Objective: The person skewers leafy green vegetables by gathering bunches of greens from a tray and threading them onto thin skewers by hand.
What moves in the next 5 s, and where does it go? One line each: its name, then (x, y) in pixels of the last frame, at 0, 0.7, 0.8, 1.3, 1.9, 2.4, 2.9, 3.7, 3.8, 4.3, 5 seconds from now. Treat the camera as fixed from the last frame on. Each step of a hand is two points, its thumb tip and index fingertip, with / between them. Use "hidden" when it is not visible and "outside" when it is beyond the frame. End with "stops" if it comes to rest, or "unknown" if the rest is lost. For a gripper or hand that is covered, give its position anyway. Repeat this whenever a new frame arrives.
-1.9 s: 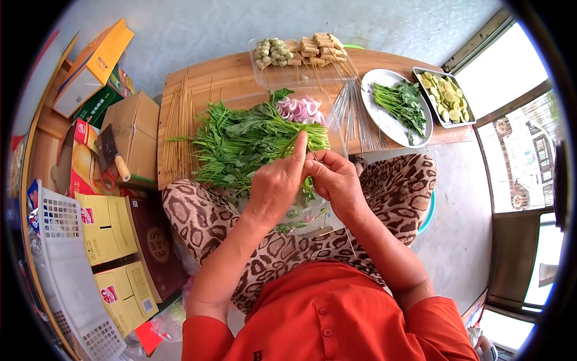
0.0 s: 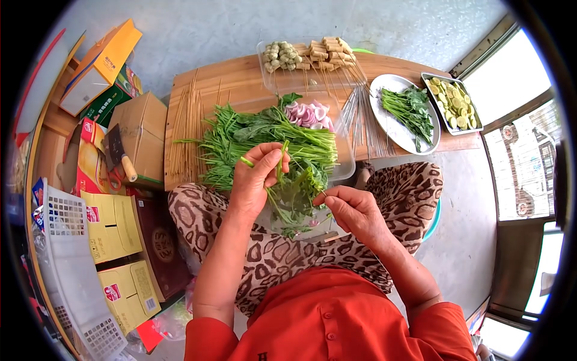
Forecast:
thin skewer threaded with leafy greens: (311, 185) (312, 179) (314, 173) (329, 158) (327, 195) (326, 194) (325, 197) (323, 203) (322, 204) (347, 207) (355, 258)
few leafy green stalks: (273, 188) (274, 193) (283, 189) (306, 187) (287, 203) (288, 203) (289, 197) (290, 202) (289, 206) hidden hidden
left hand: (278, 152)/(283, 149) (293, 162)/(292, 159) (293, 162)/(289, 157) (323, 185)/(319, 174) (293, 165)/(297, 160) (293, 162)/(297, 158) (291, 164)/(294, 158) (292, 174)/(294, 165) (292, 175)/(295, 167) (333, 197)/(334, 176) (384, 246)/(386, 225)
right hand: (330, 199)/(318, 204) (326, 188)/(317, 195) (327, 184)/(320, 188) (333, 176)/(332, 177) (347, 212)/(335, 216) (346, 211)/(334, 215) unknown

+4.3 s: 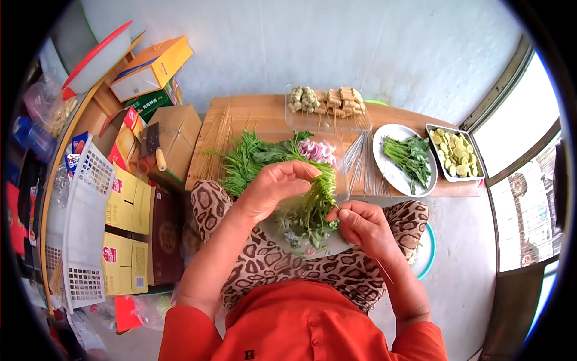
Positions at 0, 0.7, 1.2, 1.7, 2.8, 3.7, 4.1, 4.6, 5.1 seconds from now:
thin skewer threaded with leafy greens: (320, 197) (316, 221) (308, 226) (335, 227) (344, 214) (338, 217) (329, 207) (298, 218) (299, 213)
handful of leafy green stalks: hidden hidden hidden (287, 153) (294, 157) (274, 151) (278, 191) (268, 202) (269, 197)
left hand: (309, 186)/(314, 175) (337, 214)/(341, 203) (324, 220)/(331, 211) (300, 171)/(301, 170) (322, 172)/(325, 166) (257, 109)/(265, 111) (274, 158)/(277, 160) (269, 176)/(275, 175) (273, 174)/(279, 175)
right hand: (342, 210)/(330, 220) (367, 229)/(354, 241) (346, 220)/(338, 232) (345, 234)/(340, 240) (355, 221)/(350, 225) (355, 221)/(349, 226) (349, 217)/(341, 223) (322, 229)/(314, 234) (321, 223)/(313, 230)

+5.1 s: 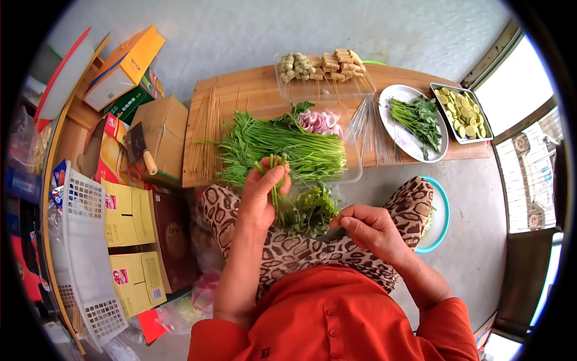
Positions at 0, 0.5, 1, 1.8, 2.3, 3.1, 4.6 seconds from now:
handful of leafy green stalks: (278, 194) (284, 192) (285, 191) (285, 197) (294, 204) (277, 194) (282, 194)
left hand: (279, 166)/(285, 164) (287, 166)/(291, 166) (291, 169)/(292, 167) (292, 177)/(292, 176) (302, 187)/(301, 184) (277, 171)/(285, 164) (285, 174)/(284, 168)

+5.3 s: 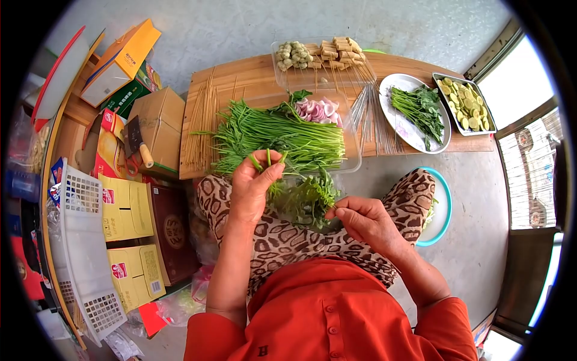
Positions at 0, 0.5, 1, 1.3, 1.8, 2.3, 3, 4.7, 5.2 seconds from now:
handful of leafy green stalks: (274, 185) (277, 188) (281, 180) (259, 169) (269, 186) (270, 186) (270, 188) (274, 180) (276, 179)
left hand: (279, 166)/(276, 157) (283, 171)/(281, 158) (282, 167)/(280, 151) (244, 157)/(244, 143) (266, 160)/(271, 158) (270, 161)/(275, 158) (271, 163)/(275, 159) (270, 157)/(282, 153) (272, 157)/(285, 154)

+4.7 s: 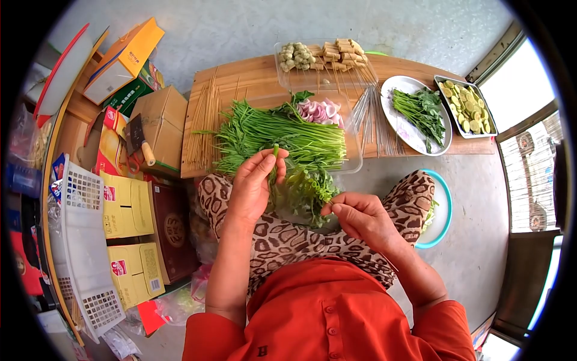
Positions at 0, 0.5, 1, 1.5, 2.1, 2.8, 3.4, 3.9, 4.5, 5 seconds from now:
thin skewer threaded with leafy greens: (316, 192) (317, 191) (317, 192) (317, 193) (307, 188) (329, 148) (317, 168) (319, 177) (311, 167) (322, 159)
left hand: (271, 156)/(283, 152) (274, 156)/(287, 153) (275, 157)/(287, 154) (275, 158)/(286, 154) (267, 148)/(277, 139) (329, 128)/(338, 89) (338, 133)/(339, 110) (316, 127)/(326, 112) (283, 101)/(309, 108) (307, 104)/(325, 110)
right hand: (336, 207)/(326, 214) (337, 207)/(327, 215) (336, 208)/(326, 215) (338, 207)/(327, 215) (345, 199)/(332, 210) (406, 129)/(383, 154) (405, 147)/(394, 160) (404, 155)/(390, 170) (384, 158)/(373, 173) (359, 149)/(364, 132)

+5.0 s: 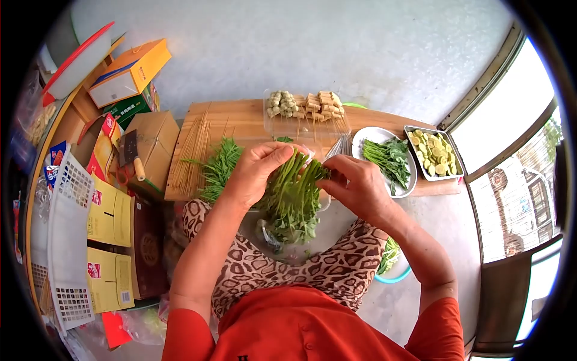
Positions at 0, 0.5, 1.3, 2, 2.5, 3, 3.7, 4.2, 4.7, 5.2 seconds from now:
thin skewer threaded with leafy greens: (297, 188) (289, 184) (286, 189) (302, 204) (319, 232) (349, 231) (347, 225) (346, 223) (338, 221) (330, 210)
small bunch of leafy green stalks: hidden hidden hidden hidden hidden hidden (267, 187) (268, 188) (270, 176) (263, 163)
left hand: (290, 147)/(302, 152) (281, 145)/(295, 149) (277, 150)/(289, 150) (303, 186)/(305, 177) (273, 178)/(277, 174) (299, 185)/(299, 183) (299, 189)/(301, 184) (299, 193)/(298, 189) (284, 155)/(284, 153) (265, 139)/(270, 136)
right hand: (325, 182)/(329, 170) (316, 178)/(320, 162) (329, 189)/(332, 179) (337, 202)/(335, 199) (347, 240)/(343, 235) (374, 246)/(370, 242) (374, 241)/(370, 238) (373, 238)/(368, 236) (367, 233)/(361, 231) (361, 225)/(355, 222)

